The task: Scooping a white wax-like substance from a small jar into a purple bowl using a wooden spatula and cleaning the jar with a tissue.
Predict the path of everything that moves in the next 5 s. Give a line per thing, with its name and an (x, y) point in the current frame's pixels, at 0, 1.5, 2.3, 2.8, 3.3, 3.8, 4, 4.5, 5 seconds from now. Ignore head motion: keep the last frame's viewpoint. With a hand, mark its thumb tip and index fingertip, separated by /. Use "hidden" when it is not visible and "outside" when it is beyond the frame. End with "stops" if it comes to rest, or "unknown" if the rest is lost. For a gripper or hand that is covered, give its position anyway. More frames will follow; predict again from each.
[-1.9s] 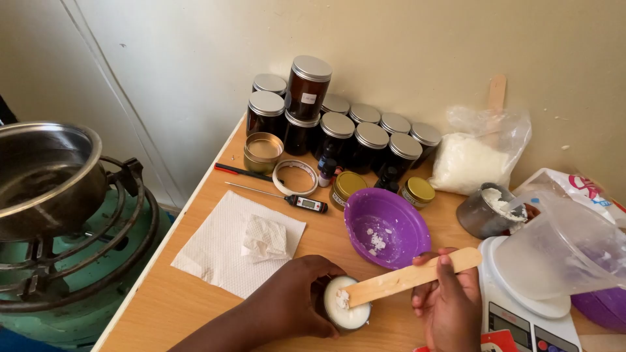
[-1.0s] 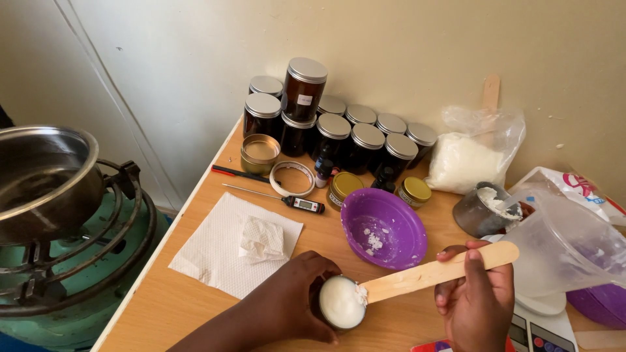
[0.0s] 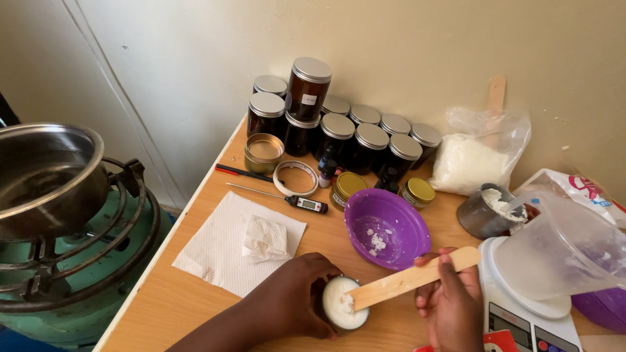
wooden spatula: (413, 279) (408, 270) (423, 273) (399, 277) (432, 275) (406, 274) (413, 272) (425, 273) (404, 272)
left hand: (331, 342)/(342, 282) (332, 342)/(346, 284) (332, 343)/(351, 286) (331, 346)/(354, 286) (338, 349)/(344, 262) (336, 347)/(347, 264) (333, 331)/(349, 256) (336, 345)/(345, 257) (327, 335)/(337, 237)
right hand: (445, 257)/(442, 255) (443, 255)/(438, 251) (457, 256)/(453, 253) (431, 258)/(427, 256) (466, 258)/(462, 254) (438, 255)/(432, 253) (445, 252)/(443, 251) (460, 256)/(455, 255) (437, 253)/(432, 249)

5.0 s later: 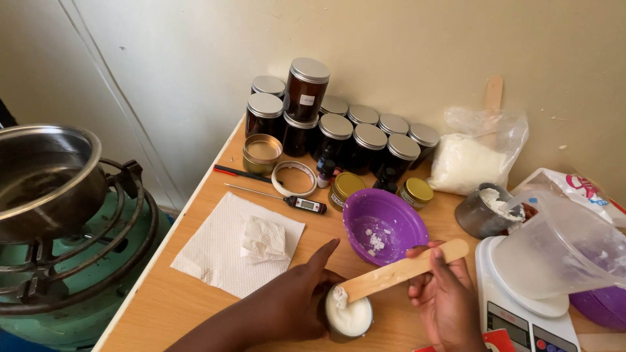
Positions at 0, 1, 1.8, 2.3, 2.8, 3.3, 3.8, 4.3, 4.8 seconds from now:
wooden spatula: (403, 271) (398, 272) (412, 271) (401, 270) (430, 274) (401, 272) (426, 271) (398, 272) (424, 271)
left hand: (327, 335)/(336, 236) (325, 346)/(341, 239) (329, 346)/(341, 240) (332, 337)/(343, 247) (335, 348)/(348, 254) (326, 347)/(345, 248) (330, 343)/(341, 244) (323, 324)/(339, 243) (334, 347)/(344, 249)
right hand: (436, 252)/(431, 248) (430, 252)/(426, 249) (445, 253)/(440, 252) (432, 250)/(426, 248) (465, 258)/(460, 255) (434, 255)/(429, 252) (460, 256)/(457, 253) (431, 254)/(427, 251) (457, 254)/(451, 252)

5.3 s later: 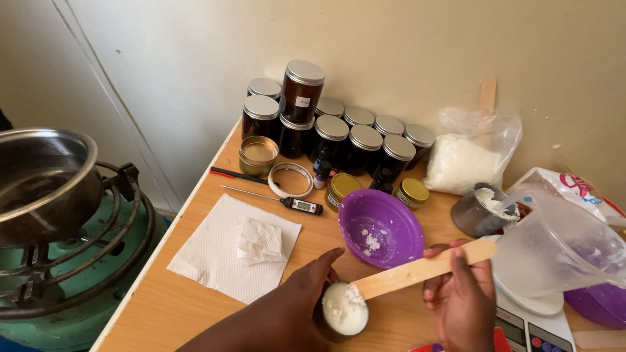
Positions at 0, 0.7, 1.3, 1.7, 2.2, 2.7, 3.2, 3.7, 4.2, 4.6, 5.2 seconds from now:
wooden spatula: (424, 270) (405, 271) (427, 272) (400, 276) (435, 271) (412, 276) (428, 271) (433, 267) (430, 268) (410, 272) (433, 272)
left hand: (343, 349)/(342, 248) (325, 343)/(336, 240) (331, 339)/(339, 241) (335, 340)/(341, 243) (333, 336)/(345, 250) (343, 335)/(345, 250) (338, 339)/(345, 251) (330, 331)/(348, 253) (337, 339)/(345, 254) stops
right hand: (458, 250)/(453, 249) (437, 250)/(432, 249) (460, 250)/(455, 250) (428, 255)/(423, 252) (467, 251)/(463, 247) (445, 256)/(440, 254) (459, 253)/(454, 251) (467, 247)/(463, 246) (462, 250)/(457, 247) (440, 251)/(436, 250) (464, 252)/(461, 250)

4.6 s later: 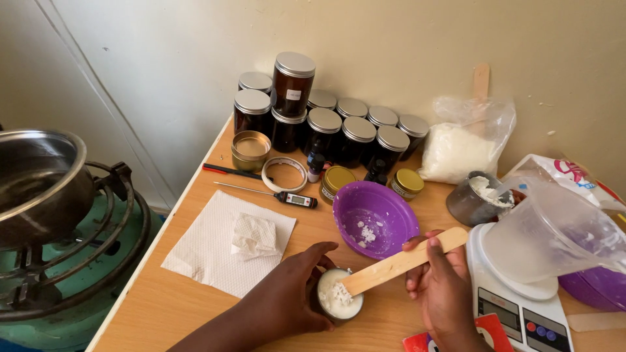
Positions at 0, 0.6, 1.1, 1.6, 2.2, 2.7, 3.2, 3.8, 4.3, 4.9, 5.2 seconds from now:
wooden spatula: (404, 262) (426, 261) (421, 262) (441, 271) (433, 257) hidden outside (565, 275) (511, 261) (453, 278) (421, 277)
small metal jar of white wax: (339, 295) (338, 296) (340, 295) (341, 295) (337, 291) (381, 209) (395, 191) (393, 186) (344, 264) (340, 305) (338, 305)
left hand: (331, 336)/(336, 247) (333, 334)/(339, 248) (333, 335)/(340, 247) (329, 339)/(344, 236) (329, 326)/(338, 260) (372, 231)/(391, 180) (386, 186)/(423, 173) (388, 184)/(426, 176) (349, 305)/(343, 250) (336, 342)/(347, 284) (333, 342)/(345, 286)
right hand: (433, 240)/(429, 239) (457, 241)/(453, 238) (454, 246)/(446, 242) (478, 261)/(477, 252) (467, 241)/(457, 236) (546, 242)/(516, 234) (525, 244)/(519, 242) (475, 239)/(472, 235) (511, 229)/(487, 227) (464, 253)/(461, 242) (448, 253)/(443, 251)

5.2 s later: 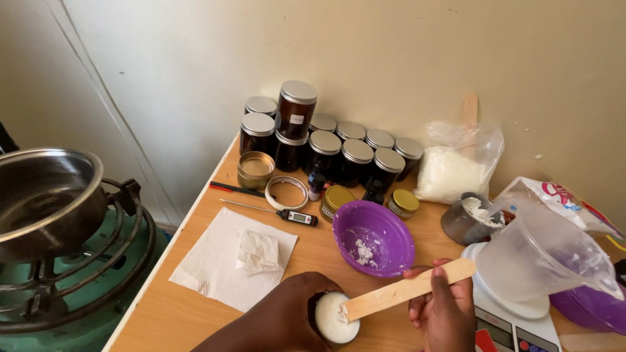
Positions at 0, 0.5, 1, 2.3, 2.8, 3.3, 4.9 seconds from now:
wooden spatula: (410, 288) (414, 285) (399, 292) (435, 252) (407, 283) stops
clear plastic measuring jug: (544, 252) (544, 252) (544, 252) (544, 252) (544, 252) hidden (554, 264)
left hand: outside/(343, 299) (336, 344)/(344, 303) (328, 349)/(340, 298) (340, 339)/(343, 293) outside/(339, 291) outside/(341, 291) outside/(336, 286)
right hand: (439, 270)/(435, 268) (452, 268)/(448, 265) (430, 271)/(426, 272) (478, 268)/(473, 256) (578, 297)/(579, 283) unknown

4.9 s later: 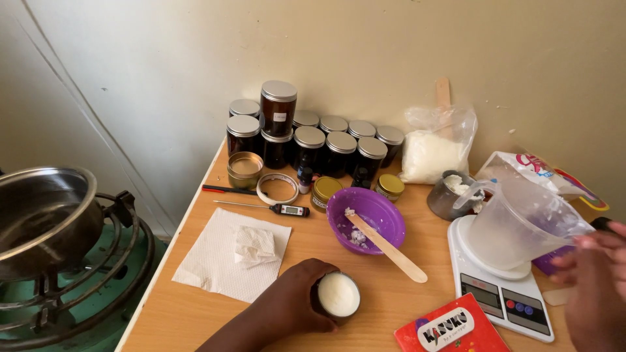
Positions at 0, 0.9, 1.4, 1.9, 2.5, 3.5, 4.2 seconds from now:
crumpled white tissue: (254, 247) (299, 220) (284, 221) (288, 230) (301, 281) (292, 247) (292, 256)
left hand: (334, 337)/(337, 270) (274, 221)/(269, 227) (263, 218)/(279, 219) (266, 215)/(290, 218) (315, 255)/(320, 249) (284, 221)/(302, 227) (302, 235)/(311, 237)
right hand: (585, 242)/(587, 235) (326, 255)/(321, 245) (277, 243)/(275, 234) (290, 238)/(312, 225) (327, 249)/(312, 229) (313, 241)/(298, 216) (300, 259)/(304, 265)

